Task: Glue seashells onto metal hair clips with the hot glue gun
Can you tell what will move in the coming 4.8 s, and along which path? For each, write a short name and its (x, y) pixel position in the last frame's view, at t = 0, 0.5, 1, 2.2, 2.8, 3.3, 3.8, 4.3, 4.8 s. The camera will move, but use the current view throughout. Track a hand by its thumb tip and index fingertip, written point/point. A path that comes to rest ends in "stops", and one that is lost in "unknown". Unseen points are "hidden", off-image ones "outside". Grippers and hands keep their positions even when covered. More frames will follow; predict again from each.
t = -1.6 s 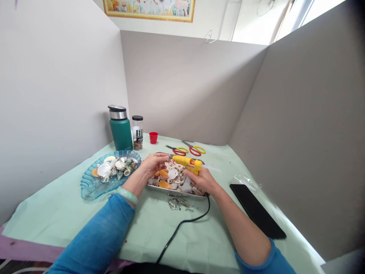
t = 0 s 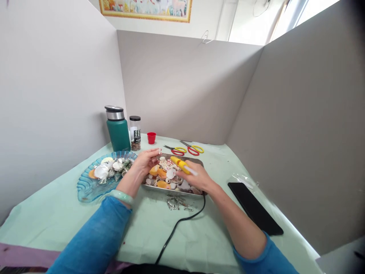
yellow hot glue gun: (181, 165) (173, 176) stops
metal hair clip: (160, 151) (165, 150) (170, 156) (175, 155) (175, 155) (177, 157) stops
small green-white seashell: hidden hidden hidden (186, 156) (181, 158) (180, 159) stops
left hand: (162, 151)/(161, 151) (166, 151)/(166, 149) (172, 155)/(172, 155) (175, 156)/(174, 158) (176, 155)/(174, 156) (174, 158)/(176, 159) (174, 159)/(178, 160) (174, 159)/(177, 161) (174, 162)/(177, 164)
right hand: (177, 171)/(182, 170) (193, 159)/(192, 161) (190, 168)/(192, 169) (188, 156)/(186, 154) (182, 161)/(183, 157) (182, 162)/(182, 158) (181, 162)/(182, 159) (180, 163)/(182, 160) (179, 165)/(183, 162)

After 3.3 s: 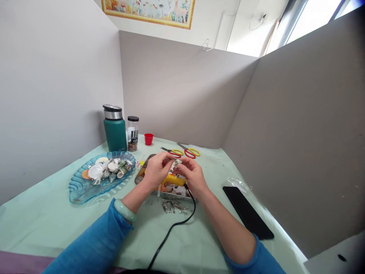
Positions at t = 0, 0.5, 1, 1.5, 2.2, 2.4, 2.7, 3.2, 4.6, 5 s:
right hand: (179, 165)/(179, 161) (179, 165)/(179, 161) (177, 166)/(180, 163) (176, 168)/(181, 165) (179, 164)/(180, 161) (179, 165)/(180, 161) (178, 166)/(179, 162) (177, 167)/(178, 163) (190, 160)/(189, 161) (184, 165)/(182, 166)

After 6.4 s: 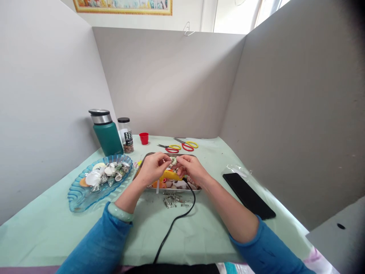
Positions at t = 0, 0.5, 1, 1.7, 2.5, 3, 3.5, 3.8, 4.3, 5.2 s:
yellow hot glue gun: (167, 175) (167, 175) (167, 175) (178, 148) (196, 147) (196, 148) (194, 149) (194, 148) (200, 148) (200, 149)
metal hair clip: (172, 160) (163, 158) (161, 158) (152, 147) (160, 157) (128, 155) hidden hidden hidden hidden
small green-white seashell: (173, 161) (164, 159) (162, 159) (154, 148) (162, 158) (129, 158) hidden hidden hidden hidden
left hand: (170, 161)/(170, 163) (161, 159)/(162, 161) (160, 159)/(159, 160) (151, 150)/(151, 149) (160, 160)/(161, 157) (128, 159)/(128, 155) (110, 164)/(109, 160) (106, 158)/(104, 158) (165, 167)/(162, 159) (177, 163)/(174, 161)
right hand: (176, 157)/(176, 162) (180, 157)/(180, 161) (175, 164)/(175, 167) (184, 153)/(181, 149) (190, 155)/(190, 153) (189, 155)/(190, 152) (189, 156)/(191, 156) stops

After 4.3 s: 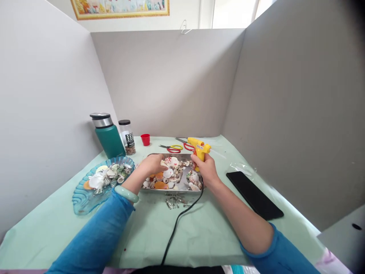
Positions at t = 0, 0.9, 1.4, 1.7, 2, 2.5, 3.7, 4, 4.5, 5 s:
left hand: (167, 167)/(164, 159) (179, 163)/(176, 161) (162, 187)/(165, 173) (167, 169)/(165, 169) (175, 186)/(179, 190) (172, 190)/(176, 193) (166, 160)/(170, 157) (158, 167)/(161, 165) (157, 166)/(161, 164) (159, 162)/(161, 161)

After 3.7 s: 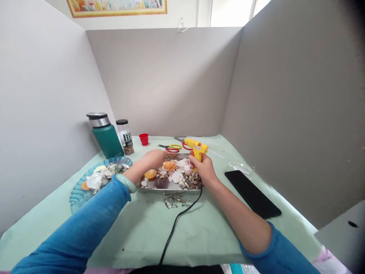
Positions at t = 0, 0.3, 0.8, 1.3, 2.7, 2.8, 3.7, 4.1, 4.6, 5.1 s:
yellow hot glue gun: (197, 148) (196, 149) (196, 148) (196, 149) (196, 149) (195, 149) (196, 150) (191, 152) (187, 156) (187, 156)
left hand: (165, 159)/(168, 157) (157, 167)/(160, 164) (156, 166)/(159, 163) (157, 162)/(159, 161) (172, 169)/(167, 173) (174, 159)/(172, 163) (173, 209)/(171, 210) (169, 206)/(170, 208) (155, 163)/(156, 163) (156, 164)/(159, 163)
right hand: (189, 156)/(191, 154) (190, 156)/(191, 154) (189, 156)/(190, 154) (189, 156)/(190, 155) (189, 157)/(190, 155) (189, 157)/(190, 155) (189, 158)/(190, 156) (187, 161)/(189, 160) (186, 163)/(188, 164) (185, 163)/(186, 163)

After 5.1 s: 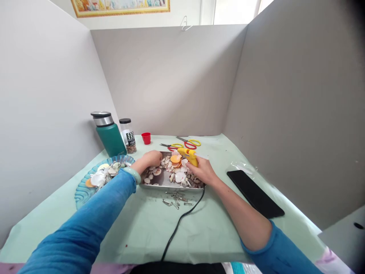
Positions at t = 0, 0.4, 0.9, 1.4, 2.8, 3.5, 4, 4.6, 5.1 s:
yellow hot glue gun: (189, 155) (189, 156) (190, 154) (202, 149) (195, 149) (188, 154) (190, 153) (185, 158) (184, 160)
metal hair clip: hidden hidden hidden (171, 197) (167, 162) (160, 158) (178, 165) (164, 154) (164, 155)
left hand: (158, 163)/(160, 162) (163, 167)/(164, 169) (164, 169)/(167, 168) (165, 199)/(169, 204) (167, 161)/(167, 159) (162, 156)/(160, 155) (177, 170)/(177, 168) (162, 156)/(161, 153) (163, 156)/(162, 155)
right hand: (187, 162)/(188, 162) (187, 162)/(189, 163) (187, 162)/(190, 163) (195, 152)/(194, 151) (187, 157)/(186, 152) (182, 159)/(180, 164) (183, 158)/(182, 163) (181, 163)/(181, 172) (178, 167)/(181, 172)

